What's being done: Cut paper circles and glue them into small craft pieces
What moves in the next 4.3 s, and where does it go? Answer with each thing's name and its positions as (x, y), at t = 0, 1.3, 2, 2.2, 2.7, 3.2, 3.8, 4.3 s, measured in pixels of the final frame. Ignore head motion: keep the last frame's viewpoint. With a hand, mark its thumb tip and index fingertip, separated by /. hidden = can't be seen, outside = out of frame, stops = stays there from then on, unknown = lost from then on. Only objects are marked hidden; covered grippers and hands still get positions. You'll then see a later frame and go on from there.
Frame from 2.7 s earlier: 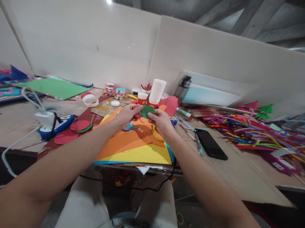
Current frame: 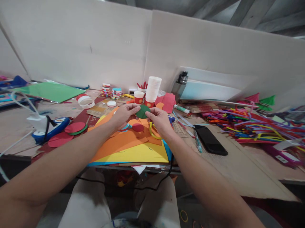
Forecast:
green paper circle: (141, 111) (138, 112) (134, 106) (141, 111) (138, 110) (138, 111) (137, 108) (140, 109)
green paper circle: (144, 112) (146, 112) (147, 109) (142, 113) (138, 111) (139, 112) hidden hidden
blue hot glue gun: (171, 119) (171, 119) (171, 119) (171, 119) (171, 119) (166, 114) (157, 105) (154, 108)
left hand: (143, 108)/(142, 109) (140, 107)/(133, 110) (132, 103)/(134, 104) (141, 107)/(141, 109) (138, 106)/(136, 109) (138, 109)/(137, 110) (136, 106)/(135, 107) (139, 108)/(140, 109)
right hand: (145, 112)/(147, 114) (148, 111)/(150, 112) (151, 112)/(148, 110) (149, 115)/(143, 112) (175, 111)/(174, 114) unknown

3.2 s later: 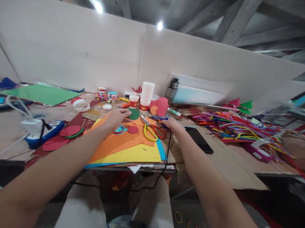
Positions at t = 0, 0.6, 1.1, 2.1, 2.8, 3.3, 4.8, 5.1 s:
green paper circle: (133, 114) (132, 111) (135, 113) (135, 110) (133, 108) (135, 110) (133, 108) (135, 110)
blue hot glue gun: (158, 118) (148, 110) (146, 112) (147, 112) (144, 114) (145, 113) (146, 113) (148, 112)

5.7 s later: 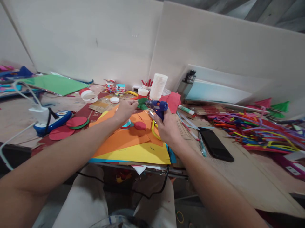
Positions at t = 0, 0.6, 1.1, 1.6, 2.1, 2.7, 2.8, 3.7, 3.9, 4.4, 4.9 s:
green paper circle: (143, 104) (141, 100) (144, 104) (144, 105) (143, 103) (140, 102) (141, 103) (144, 106) (144, 105) (145, 107) (156, 105)
green paper circle: hidden hidden hidden hidden hidden hidden hidden hidden hidden (146, 108) (141, 101)
blue hot glue gun: (159, 107) (157, 109) (163, 106) (159, 108) (163, 107) (172, 106) (177, 106) (176, 116) (176, 118) (180, 120) (180, 120)
left hand: (140, 103)/(142, 105) (138, 99)/(140, 102) (141, 103)/(143, 105) (142, 105)/(145, 106) (140, 103)/(143, 104) (136, 102)/(138, 101) (137, 103)/(139, 102) (138, 105)/(141, 105) (139, 105)/(142, 105) (143, 106)/(145, 107) (141, 104)/(139, 99)
right hand: (155, 114)/(156, 109) (154, 115)/(154, 111) (158, 112)/(159, 108) (154, 115)/(154, 110) (158, 113)/(158, 110) (168, 109)/(169, 113) (173, 108)/(174, 111) unknown

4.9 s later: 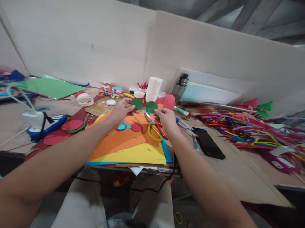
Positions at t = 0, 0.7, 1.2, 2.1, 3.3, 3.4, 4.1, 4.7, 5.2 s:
green paper circle: (151, 107) (145, 111) (143, 111) (143, 110) (143, 113) (143, 112) (143, 112) (143, 116) (144, 115)
green paper circle: (137, 104) (143, 110) (143, 111) (143, 110) (143, 113) (143, 112) (143, 112) (143, 116) (144, 115)
left hand: (137, 107)/(134, 102) (144, 113)/(136, 113) (143, 112)/(136, 113) (143, 111)/(136, 111) (146, 112)/(140, 114) (145, 111)/(139, 114) (146, 112)/(143, 113) (149, 115)/(141, 118) (149, 114)/(143, 115)
right hand: (154, 110)/(155, 113) (147, 112)/(148, 115) (145, 113)/(147, 116) (147, 112)/(145, 111) (145, 108)/(148, 116) (150, 104)/(148, 114) (145, 112)/(147, 117) (146, 111)/(147, 117) (147, 109)/(148, 117)

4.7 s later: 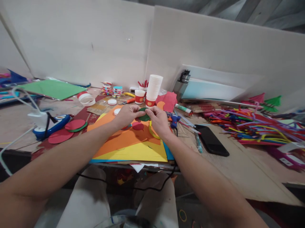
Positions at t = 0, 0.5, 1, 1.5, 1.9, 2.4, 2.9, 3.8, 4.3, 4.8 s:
green paper circle: (143, 114) (144, 113) (144, 114) (134, 106) (128, 103) (129, 101) (124, 98) (137, 110) (123, 93) (115, 90)
green paper circle: (143, 114) (144, 113) (144, 114) (134, 106) (128, 103) (129, 101) (124, 98) (137, 110) (123, 93) (115, 90)
scissors with yellow and red handles: (154, 129) (154, 129) (154, 129) (154, 129) (155, 125) (157, 114) (156, 118) (142, 110) (127, 98) (119, 95)
left hand: (150, 113)/(142, 116) (149, 112)/(144, 113) (149, 114)/(145, 115) (138, 104)/(137, 104) (132, 100)/(132, 100) (132, 99)/(132, 98) (127, 96)/(126, 93) (142, 106)/(143, 105) (124, 86)/(127, 88) (115, 83)/(116, 85)
right hand: (146, 109)/(147, 115) (148, 107)/(149, 115) (147, 108)/(149, 114) (151, 107)/(149, 112) (154, 128)/(158, 123) (156, 119)/(155, 109) (158, 121)/(153, 112) (142, 116)/(145, 104) (148, 103)/(146, 103) (138, 115)/(138, 113)

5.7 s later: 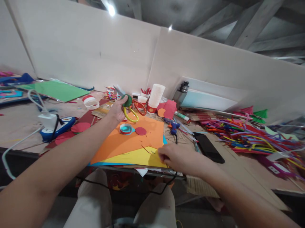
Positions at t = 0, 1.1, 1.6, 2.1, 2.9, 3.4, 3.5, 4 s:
green paper circle: (126, 101) (142, 111) (138, 105) (136, 104) stops
green paper circle: (126, 101) (142, 111) (138, 105) (136, 104) stops
scissors with yellow and red handles: (132, 107) (141, 116) (155, 116) (151, 119) stops
left hand: (129, 95)/(129, 96) (147, 106)/(145, 106) (143, 101)/(141, 100) (143, 103)/(138, 101) stops
right hand: (167, 162)/(164, 166) (142, 124)/(144, 107) (149, 120)/(151, 112) (145, 120)/(145, 118) unknown

